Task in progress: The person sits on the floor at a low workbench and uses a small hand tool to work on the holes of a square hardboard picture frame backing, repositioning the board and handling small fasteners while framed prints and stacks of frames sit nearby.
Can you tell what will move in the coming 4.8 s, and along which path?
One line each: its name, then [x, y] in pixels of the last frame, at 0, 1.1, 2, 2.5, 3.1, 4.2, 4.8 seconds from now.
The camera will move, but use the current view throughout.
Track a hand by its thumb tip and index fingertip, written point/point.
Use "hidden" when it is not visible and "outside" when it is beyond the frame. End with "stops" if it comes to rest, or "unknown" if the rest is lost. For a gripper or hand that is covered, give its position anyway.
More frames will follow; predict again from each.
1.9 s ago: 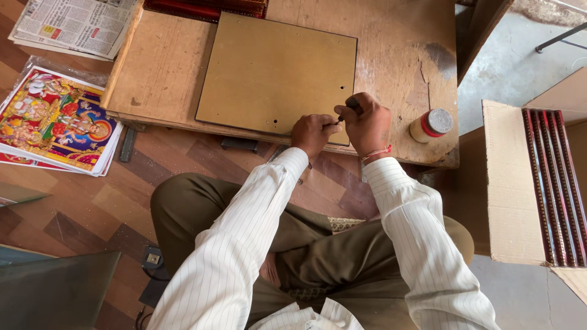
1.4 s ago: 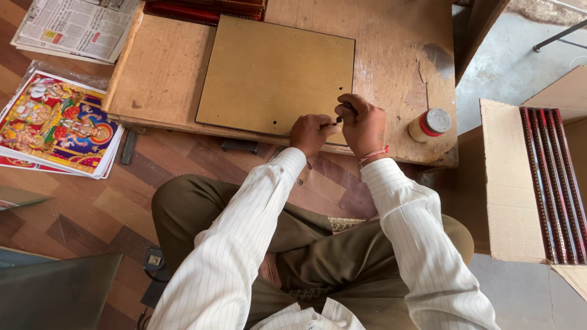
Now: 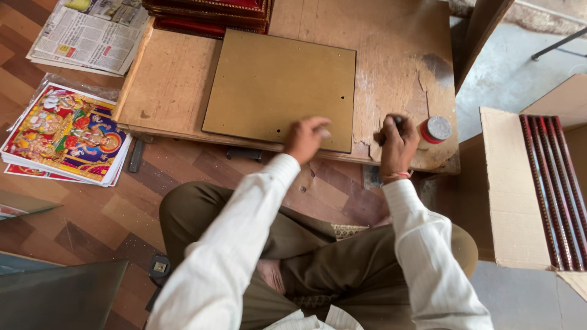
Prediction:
square hardboard frame backing: [281, 90] [319, 87] [321, 86] [323, 86] [322, 84] [320, 85] [325, 87]
small black-handled screwdriver: [394, 126] [315, 180] [308, 175] [322, 175] [319, 146] [348, 184] [328, 130]
left hand: [322, 131]/[324, 121] [277, 142]/[275, 144] [293, 150]/[291, 149] [294, 146]/[294, 149] [294, 141]/[292, 151] [301, 135]/[303, 135] [301, 141]/[298, 142]
right hand: [389, 119]/[388, 119] [311, 184]/[311, 178] [303, 173]/[304, 167] [312, 173]/[313, 170] [315, 144]/[312, 138] [347, 163]/[348, 150] [327, 125]/[330, 108]

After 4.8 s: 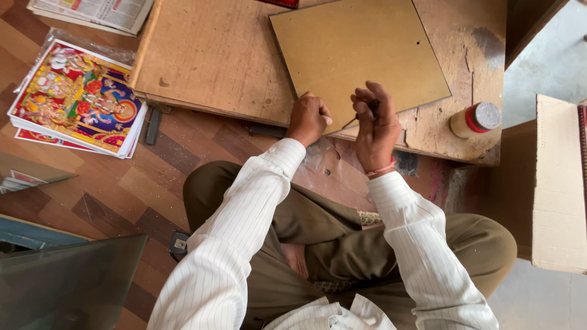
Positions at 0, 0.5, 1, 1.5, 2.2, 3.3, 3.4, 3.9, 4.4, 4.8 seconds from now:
small black-handled screwdriver: [365, 111] [357, 102] [342, 92] [344, 92] [350, 94] [342, 91] [344, 90] [345, 93] [364, 107] [367, 117]
left hand: [327, 119]/[325, 120] [329, 118]/[330, 114] [336, 115]/[336, 110] [336, 116]/[335, 111] [337, 116]/[336, 112] [337, 116]/[335, 113] [339, 117]/[336, 113] [338, 119]/[335, 114] [331, 120]/[331, 113] [325, 121]/[326, 117]
right hand: [363, 106]/[370, 86] [351, 105]/[364, 73] [337, 96]/[346, 63] [339, 98]/[348, 71] [343, 97]/[354, 77] [334, 95]/[339, 70] [333, 92]/[343, 75] [331, 98]/[343, 88] [358, 104]/[373, 79] [360, 114]/[377, 93]

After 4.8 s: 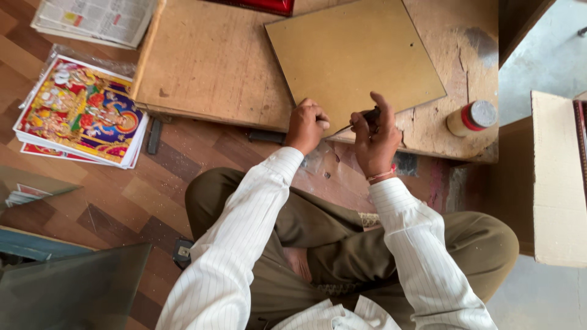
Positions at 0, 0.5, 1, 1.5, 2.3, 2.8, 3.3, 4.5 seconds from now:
small black-handled screwdriver: [364, 119] [356, 121] [345, 118] [341, 117] [344, 116] [343, 119] [347, 118] [345, 107]
left hand: [323, 125]/[324, 121] [325, 122]/[325, 120] [325, 124]/[327, 120] [325, 124]/[326, 121] [326, 125]/[328, 122] [323, 123]/[329, 124] [324, 123]/[328, 123] [337, 121]/[338, 116]
right hand: [357, 117]/[372, 96] [352, 123]/[364, 97] [350, 121]/[353, 93] [344, 119]/[342, 94] [340, 117]/[350, 100] [342, 123]/[348, 95] [338, 117]/[352, 90] [332, 106]/[345, 101]

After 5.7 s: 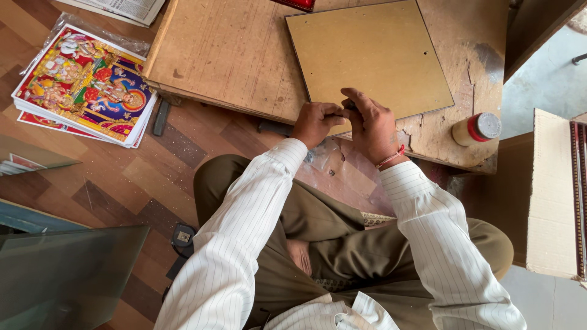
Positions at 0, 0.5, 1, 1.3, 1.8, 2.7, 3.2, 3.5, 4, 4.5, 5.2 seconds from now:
right hand: [352, 108]/[345, 89] [350, 106]/[359, 105] [351, 106]/[348, 83] [344, 103]/[351, 99] [350, 103]/[347, 84] [350, 103]/[355, 98] [350, 107]/[354, 99] [347, 103]/[355, 96] [355, 104]/[351, 84] [350, 103]/[357, 90] [351, 107]/[357, 94]

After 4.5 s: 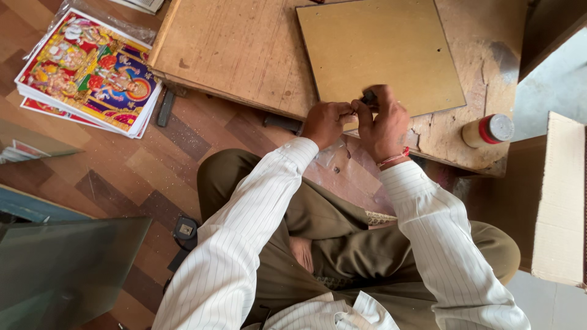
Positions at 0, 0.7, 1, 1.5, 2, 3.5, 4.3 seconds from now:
right hand: [359, 100]/[368, 87] [360, 104]/[368, 91] [363, 100]/[380, 106] [362, 101]/[359, 80] [363, 102]/[359, 85] [362, 105]/[359, 89] [361, 106]/[373, 108]

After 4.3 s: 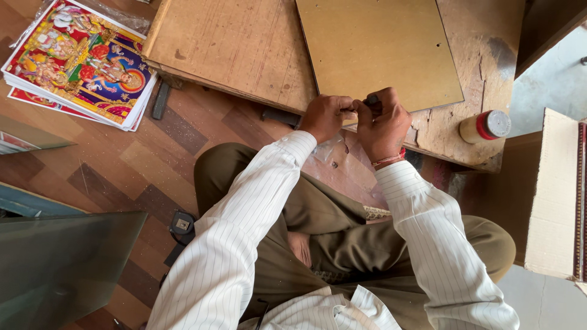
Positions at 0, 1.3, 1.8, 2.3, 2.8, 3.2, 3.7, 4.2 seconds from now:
square hardboard frame backing: [378, 53] [369, 66] [375, 72] [380, 69] [378, 70] [377, 64] stops
small black-handled screwdriver: [370, 103] [427, 118] [335, 165] [343, 145] [330, 152] [333, 146] [338, 153] [374, 123]
left hand: [356, 114]/[358, 107] [342, 119]/[344, 126] [342, 119]/[345, 138] [300, 82]/[301, 89] [314, 85]/[315, 89] [334, 101]/[331, 97] [350, 127]/[356, 116] [348, 117]/[352, 116]
right hand: [360, 100]/[372, 103] [421, 113]/[427, 105] [330, 160]/[333, 161] [338, 142]/[340, 138] [324, 153]/[329, 146] [318, 157]/[321, 151] [328, 149]/[334, 145] [368, 123]/[369, 117]

